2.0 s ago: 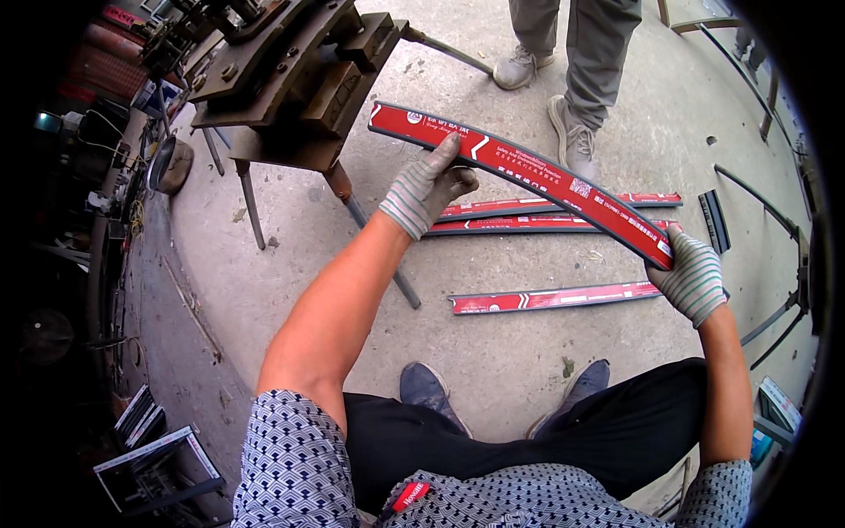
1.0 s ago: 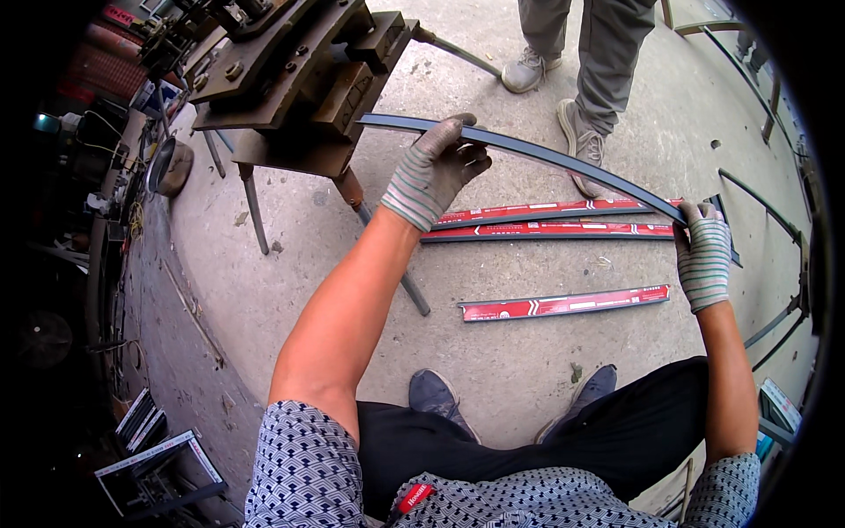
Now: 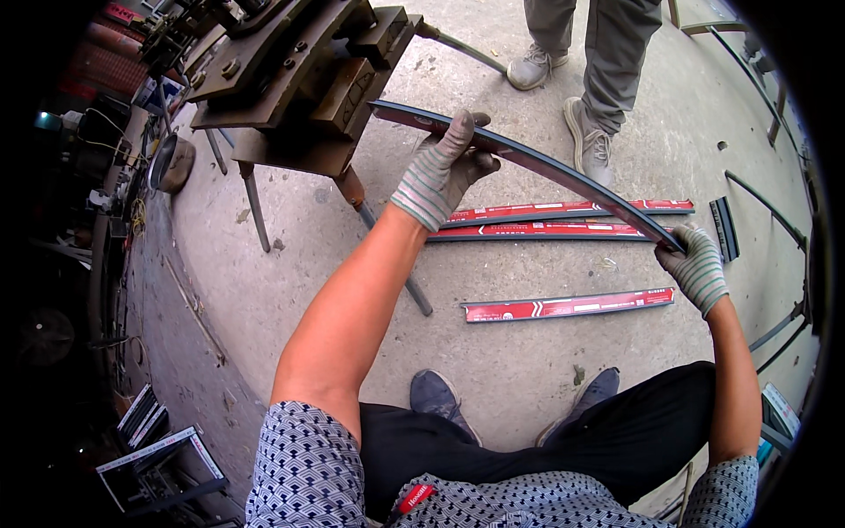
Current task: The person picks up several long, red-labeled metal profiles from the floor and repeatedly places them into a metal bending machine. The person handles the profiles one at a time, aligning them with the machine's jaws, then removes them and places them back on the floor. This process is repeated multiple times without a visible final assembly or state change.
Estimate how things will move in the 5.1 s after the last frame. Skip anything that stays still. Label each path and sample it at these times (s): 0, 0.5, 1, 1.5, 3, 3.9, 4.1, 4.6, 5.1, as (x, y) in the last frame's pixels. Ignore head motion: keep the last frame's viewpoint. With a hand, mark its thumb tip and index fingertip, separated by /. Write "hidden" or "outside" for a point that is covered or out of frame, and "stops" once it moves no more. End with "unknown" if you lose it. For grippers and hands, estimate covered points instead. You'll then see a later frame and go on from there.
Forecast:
long red-labeled metal profile: (565, 176) (563, 161) (563, 150) (563, 141) (544, 148) stops
left hand: (460, 114)/(486, 125) (444, 97)/(451, 120) (446, 91)/(447, 112) (442, 90)/(446, 110) (400, 86)/(422, 110) (451, 91)/(465, 119) stops
right hand: (667, 253)/(670, 238) (669, 237)/(676, 204) (677, 224)/(682, 179) (678, 205)/(680, 165) (662, 212)/(671, 186) (659, 209)/(666, 198) stops

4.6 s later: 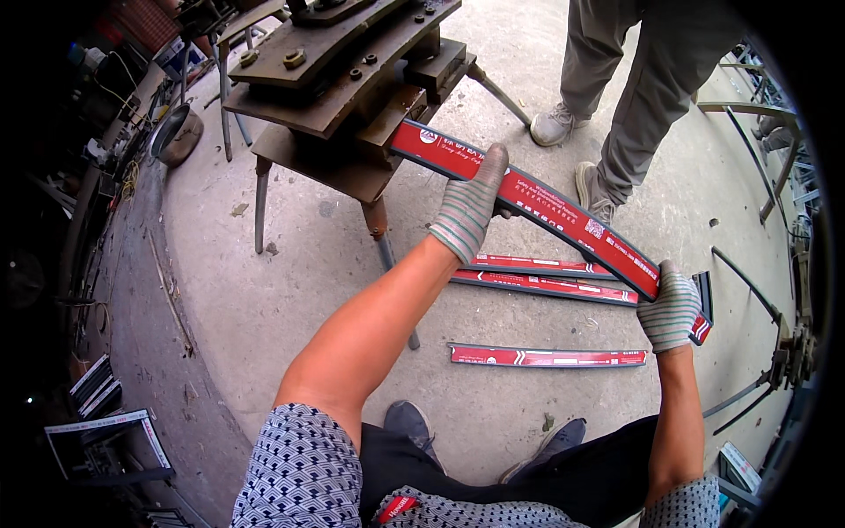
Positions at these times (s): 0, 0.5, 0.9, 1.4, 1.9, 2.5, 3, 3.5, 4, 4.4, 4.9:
long red-labeled metal profile: (565, 218) (565, 218) (566, 216) (566, 217) (568, 217) (566, 215) (599, 241) (594, 266) (588, 294) (568, 326) (575, 327)
left hand: (502, 147)/(506, 176) (497, 145)/(502, 171) (499, 145)/(503, 171) (498, 145)/(503, 171) (499, 145)/(501, 168) (496, 145)/(498, 166) (553, 190)/(547, 217) (542, 226)/(541, 261) (554, 287)/(533, 311) (532, 299)/(512, 312) (535, 302)/(509, 310)
right hand: (653, 284)/(660, 279) (652, 285)/(659, 278) (650, 282)/(660, 277) (649, 279)/(661, 275) (647, 279)/(660, 274) (650, 281)/(661, 273) (676, 293)/(684, 285) (664, 312)/(670, 301) (645, 332)/(655, 321) (618, 350)/(628, 333) (616, 350)/(622, 335)

